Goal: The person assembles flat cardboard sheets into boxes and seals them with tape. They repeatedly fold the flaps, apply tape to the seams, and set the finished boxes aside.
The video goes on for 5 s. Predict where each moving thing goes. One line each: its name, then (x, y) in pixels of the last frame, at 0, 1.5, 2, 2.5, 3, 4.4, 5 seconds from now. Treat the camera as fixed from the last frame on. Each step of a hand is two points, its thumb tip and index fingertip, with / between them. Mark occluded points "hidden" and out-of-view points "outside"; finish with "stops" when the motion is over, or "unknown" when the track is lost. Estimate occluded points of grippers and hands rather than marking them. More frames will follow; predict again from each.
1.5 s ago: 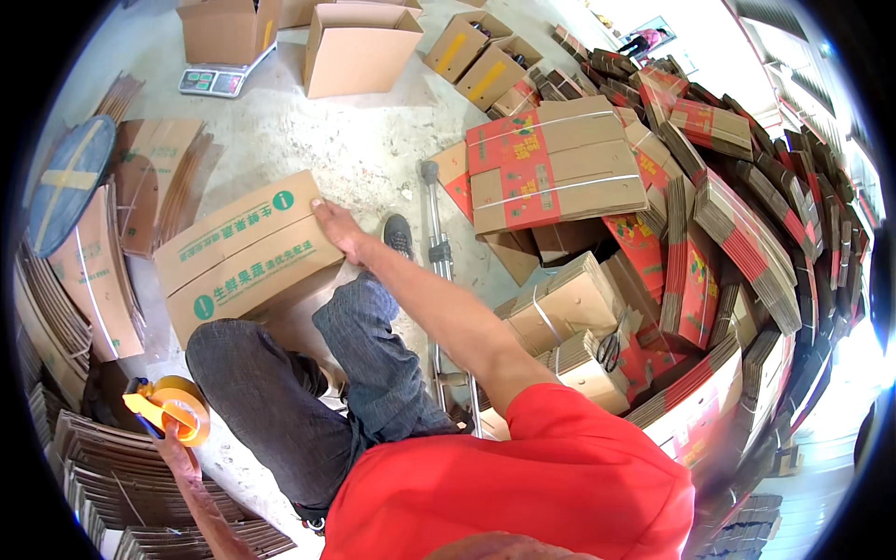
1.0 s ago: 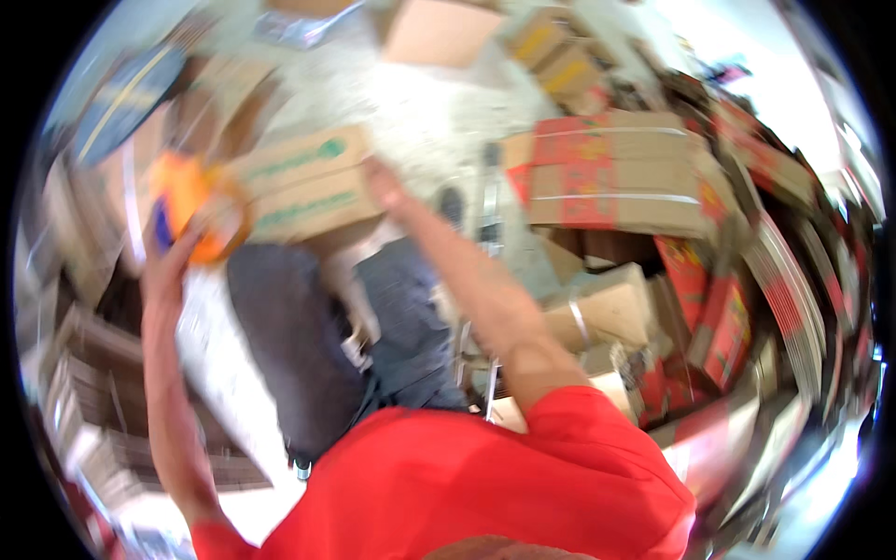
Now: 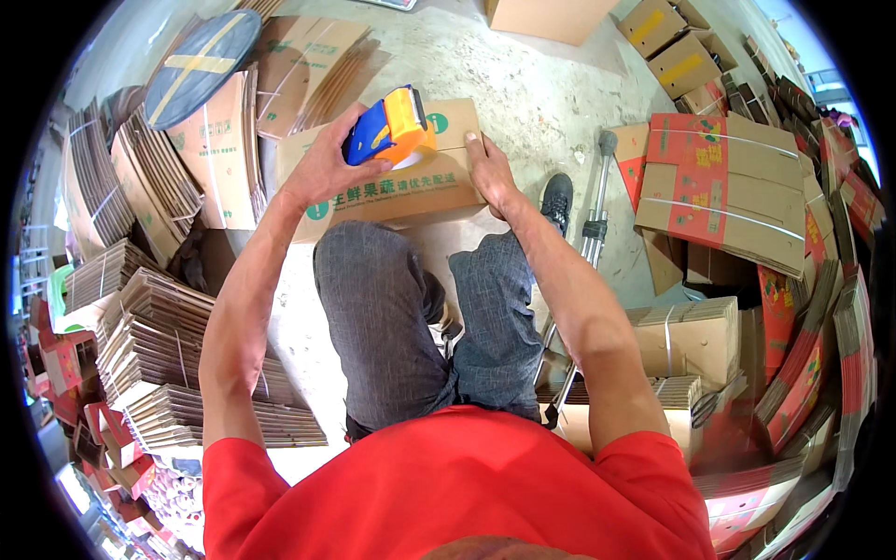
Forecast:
left hand: (392, 163)/(377, 128) (380, 167)/(369, 115) (382, 168)/(372, 115) (382, 168)/(370, 124) (387, 170)/(374, 131) (397, 166)/(399, 97) (406, 164)/(407, 92)
right hand: (470, 137)/(465, 136) (412, 116)/(413, 130) (420, 108)/(424, 137) (429, 111)/(425, 135) (425, 120)/(429, 148) (439, 140)/(445, 136) (454, 116)/(454, 126)

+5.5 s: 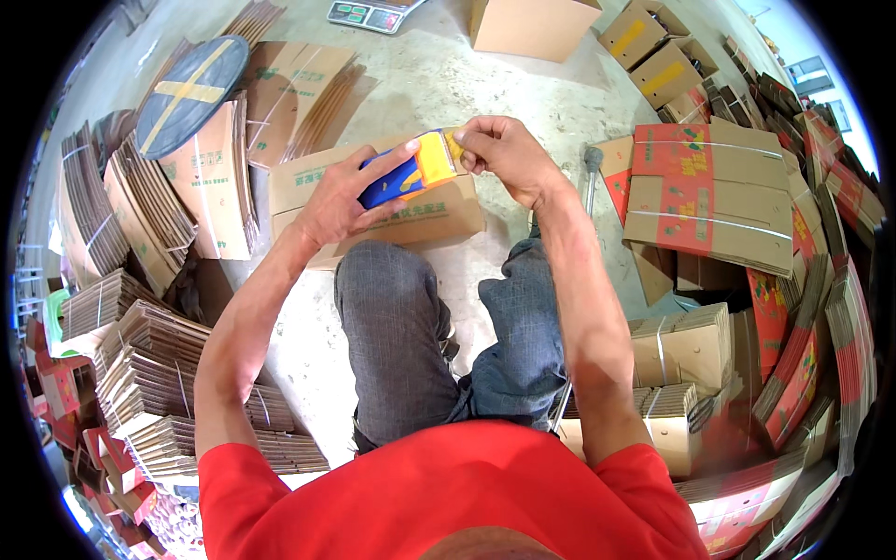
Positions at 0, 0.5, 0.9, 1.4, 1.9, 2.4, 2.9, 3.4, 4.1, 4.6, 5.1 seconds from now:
blue and orange tape dispenser: (413, 169) (413, 170) (430, 167) (445, 169) (448, 168) (444, 170) (445, 170) (441, 174) (455, 171) (440, 174) (307, 192)
cardboard box with green print: (381, 210) (381, 210) (381, 210) (381, 210) (381, 210) (381, 210) (402, 186) (418, 159) (379, 172) (374, 207) (362, 198)
left hand: (400, 203)/(414, 140) (388, 199)/(425, 151) (409, 182)/(438, 154) (421, 173)/(436, 160) (421, 179)/(443, 153) (422, 185)/(447, 157) (421, 188)/(447, 154) (415, 191)/(441, 160) (442, 183)/(457, 159) (425, 168)/(432, 163) (304, 185)/(320, 173)
right hand: (452, 136)/(456, 149) (530, 149)/(528, 155) (550, 161)/(547, 166) (526, 182)/(523, 188) (458, 206)/(455, 214) (483, 171)/(481, 169) (462, 153)/(448, 153) (478, 152)/(464, 152) (463, 175)/(456, 183) (469, 160)/(461, 179) (460, 159)/(466, 167)

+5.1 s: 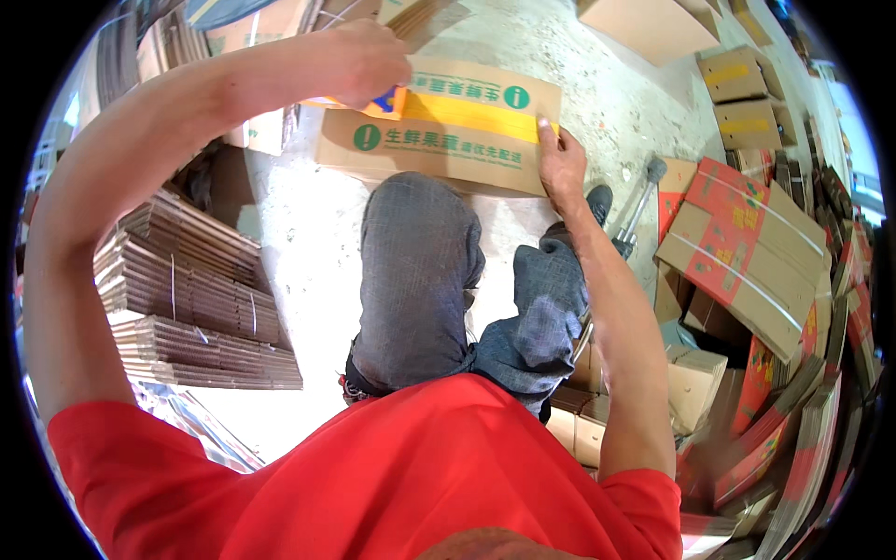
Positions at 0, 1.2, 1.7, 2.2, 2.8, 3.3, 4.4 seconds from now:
blue and orange tape dispenser: (372, 102) (347, 142) (361, 140) (368, 159) (346, 176) (335, 222) (321, 228)
cardboard box with green print: (441, 129) (498, 141) (529, 149) (527, 152) (515, 124) (545, 145) (497, 123)
left hand: (371, 93)/(393, 85) (356, 166)/(367, 119) (364, 165)/(375, 123) (365, 173)/(385, 143) (359, 180)/(356, 168) (348, 199)/(337, 179) (400, 146)/(399, 120)
right hand: (543, 121)/(542, 130) (613, 127)/(597, 131) (625, 123)/(612, 130) (628, 124)/(610, 127) (625, 116)/(609, 119) (636, 114)/(614, 117) (571, 209)/(560, 213)

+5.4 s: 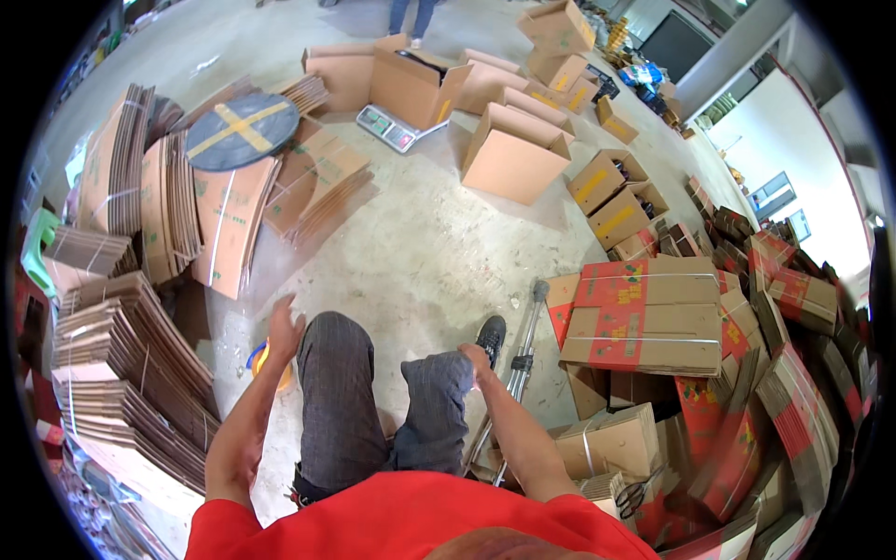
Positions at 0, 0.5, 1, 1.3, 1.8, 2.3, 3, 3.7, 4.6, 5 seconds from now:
cardboard box with green print: hidden (147, 474) (147, 474) (137, 482) (134, 497) (123, 518) (292, 232) (367, 281) (384, 285) (382, 276)
left hand: (300, 315)/(292, 295) (260, 373)/(250, 365) (208, 349)/(181, 330) (152, 434)/(120, 426) (165, 481)/(135, 473) unknown
right hand: (455, 355)/(456, 354) (464, 344)/(457, 348) (467, 333)/(457, 339) (466, 334)/(466, 327) (463, 327)/(465, 317) (456, 311)/(451, 316) (499, 265)/(494, 258) (442, 227)/(444, 229) (429, 188)/(419, 194) (429, 196)/(448, 168)

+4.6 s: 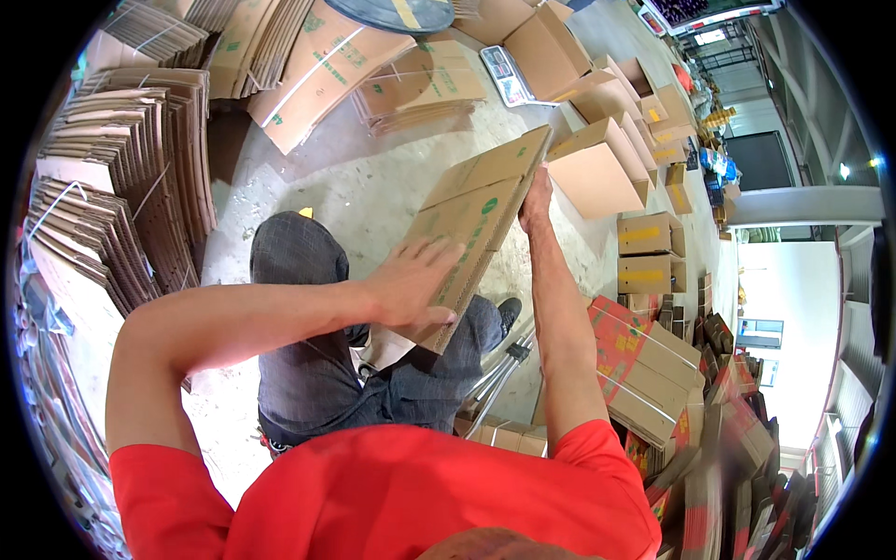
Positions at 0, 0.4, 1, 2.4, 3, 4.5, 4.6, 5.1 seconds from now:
cardboard box with green print: (469, 231) (476, 223) (484, 261) (464, 235) (457, 231) (466, 215) (464, 217) (443, 219)
left hand: (448, 313)/(462, 249) (438, 307)/(435, 273) (437, 247)/(433, 233) (434, 191)/(427, 183) (446, 251)/(422, 228) (412, 181)/(406, 125) (409, 181)/(403, 126) (393, 167)/(394, 115)
right hand: (542, 163)/(523, 160) (538, 170)/(561, 155) (574, 232)/(582, 233) (490, 240)/(501, 228) (518, 234)/(514, 231) (542, 290)/(541, 288) (537, 283)/(545, 289) (483, 246)/(479, 242)

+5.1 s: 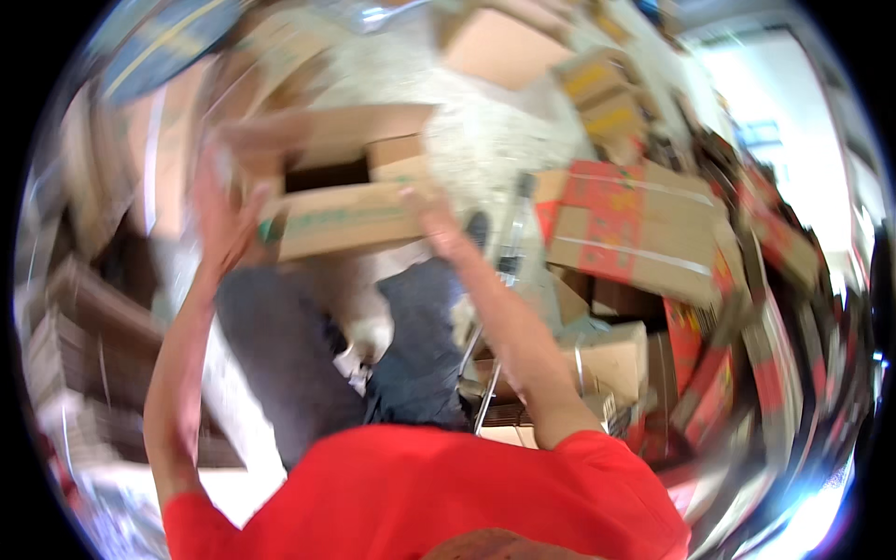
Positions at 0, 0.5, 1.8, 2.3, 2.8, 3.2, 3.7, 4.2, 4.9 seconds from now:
blue and orange tape dispenser: (237, 283) (237, 283) (237, 283) (237, 283) (248, 271) (252, 279) (211, 263) (415, 131) (437, 137)
cardboard box with green print: (336, 189) (375, 174) (360, 180) (350, 182) (349, 174) (350, 178) (347, 171) (341, 181) (356, 182)
left hand: (260, 172)/(226, 130) (396, 116)/(382, 111) (380, 170)/(385, 130) (263, 275)/(246, 269) (260, 268)/(247, 247) (252, 275)/(244, 255) (223, 265)/(209, 233) (396, 171)/(377, 125) (401, 167)/(384, 126)
right hand: (409, 182)/(412, 175) (440, 172)/(458, 161) (454, 161)/(441, 168) (456, 154)/(443, 161) (460, 156)/(448, 161) (461, 158)/(448, 163) (442, 153)/(429, 163) (431, 159)/(427, 160) (451, 129)/(434, 149)

